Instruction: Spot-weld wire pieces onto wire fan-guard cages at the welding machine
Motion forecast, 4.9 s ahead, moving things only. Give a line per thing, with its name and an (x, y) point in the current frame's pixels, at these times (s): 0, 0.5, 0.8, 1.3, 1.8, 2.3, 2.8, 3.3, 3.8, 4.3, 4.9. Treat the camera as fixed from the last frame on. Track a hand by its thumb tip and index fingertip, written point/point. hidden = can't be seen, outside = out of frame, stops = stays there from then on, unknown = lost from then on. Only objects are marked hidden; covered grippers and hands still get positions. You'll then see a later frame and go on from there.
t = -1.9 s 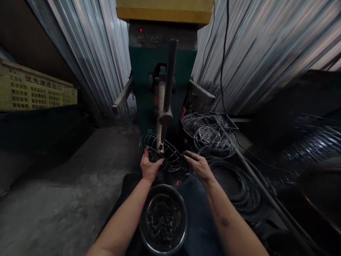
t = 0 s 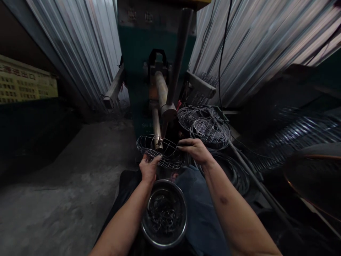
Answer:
left hand: (161, 155)/(154, 152) (158, 153)/(150, 150) (161, 155)/(154, 152) (160, 156)/(154, 153) (158, 155)/(153, 154) (156, 153)/(155, 155) (155, 154)/(154, 156) (158, 155)/(157, 158) (154, 152)/(154, 155) (155, 153)/(156, 154) (164, 168)/(163, 154)
right hand: (177, 148)/(176, 144) (176, 146)/(176, 145) (178, 149)/(179, 146) (178, 150)/(180, 146) (177, 146)/(177, 144) (175, 144)/(175, 142) (175, 146)/(176, 144) (175, 146)/(177, 144) (166, 139)/(168, 138) (165, 139)/(168, 138) (182, 149)/(180, 147)

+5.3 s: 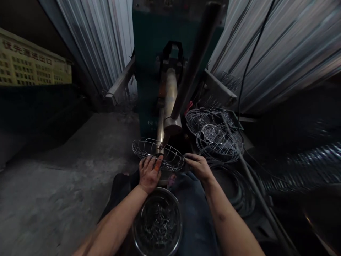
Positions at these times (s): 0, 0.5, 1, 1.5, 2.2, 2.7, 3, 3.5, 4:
left hand: (161, 170)/(162, 158) (157, 166)/(163, 156) (157, 167)/(163, 157) (159, 170)/(164, 160) (162, 168)/(158, 154) (163, 167)/(156, 151) (165, 169)/(155, 152) unknown
right hand: (184, 160)/(183, 157) (182, 163)/(184, 158) (182, 163)/(184, 159) (186, 167)/(187, 164) (177, 154)/(180, 155) (171, 146)/(173, 149) (182, 161)/(181, 156) (173, 151)/(174, 151) (173, 148)/(175, 149)

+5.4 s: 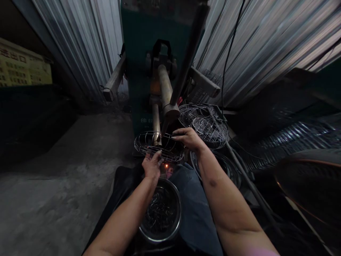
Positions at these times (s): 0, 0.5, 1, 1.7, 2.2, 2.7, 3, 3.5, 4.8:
round wire fan-guard cage: (159, 146) (160, 146) (158, 145) (159, 145) (161, 147) (162, 150) (159, 154) (162, 160) (159, 155)
left hand: (161, 151)/(154, 149) (158, 152)/(156, 153) (156, 150)/(155, 152) (157, 157)/(154, 153) (166, 159)/(163, 148) (160, 160)/(153, 148) (160, 153)/(158, 147) (156, 153)/(156, 150) (162, 167)/(156, 152)
right hand: (171, 138)/(172, 136) (177, 142)/(177, 138) (177, 141)/(176, 137) (182, 145)/(180, 140) (185, 150)/(183, 146) (178, 148)/(176, 145) (173, 153)/(172, 151) (170, 161)/(168, 158) (178, 158)/(176, 153)

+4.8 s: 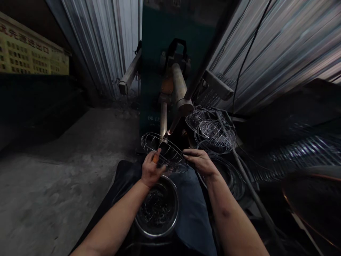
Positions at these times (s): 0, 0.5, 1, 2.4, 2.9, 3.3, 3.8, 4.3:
round wire fan-guard cage: (164, 151) (162, 142) (162, 144) (150, 149) (157, 148) (164, 144) stops
left hand: (165, 164)/(161, 148) (165, 152)/(158, 137) (166, 155)/(159, 140) (155, 154)/(163, 136) (155, 156)/(161, 135) (165, 153)/(158, 138) (165, 152)/(158, 139) (167, 152)/(155, 140)
right hand: (183, 156)/(181, 152) (180, 141)/(180, 140) (182, 140)/(182, 138) (177, 147)/(180, 150) (180, 145)/(182, 145) (177, 137)/(175, 136) (178, 138)/(175, 135) (184, 142)/(182, 138)

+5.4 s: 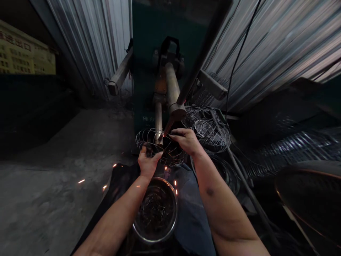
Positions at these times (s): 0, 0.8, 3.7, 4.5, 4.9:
round wire fan-guard cage: hidden hidden (208, 161) (140, 149) (150, 148)
right hand: (171, 136)/(170, 136) (173, 139)/(172, 138) (234, 196)/(231, 194) (161, 161)/(160, 165) (162, 155)/(163, 159)

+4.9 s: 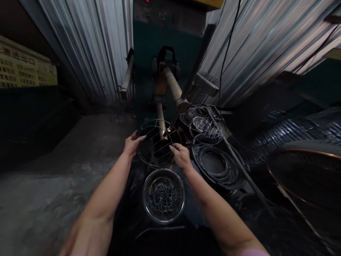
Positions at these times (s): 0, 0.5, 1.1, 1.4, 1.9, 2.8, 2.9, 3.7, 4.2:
round wire fan-guard cage: (158, 143) (158, 142) (158, 132) (161, 129) (161, 129) (160, 130) (160, 130) (160, 129) (161, 126)
left hand: (145, 136)/(137, 131) (145, 143)/(134, 135) (146, 136)/(135, 133) (150, 135)/(139, 133) (151, 135)/(141, 135) (150, 136)/(141, 137) (150, 136)/(141, 137) (152, 135)/(141, 134) (152, 132)/(143, 131)
right hand: (170, 147)/(170, 151) (177, 139)/(180, 142) (184, 135)/(187, 128) (170, 186)/(166, 185) (164, 187)/(160, 185) (164, 190)/(162, 188) (167, 191)/(161, 188) (180, 145)/(178, 143) (171, 143)/(169, 143)

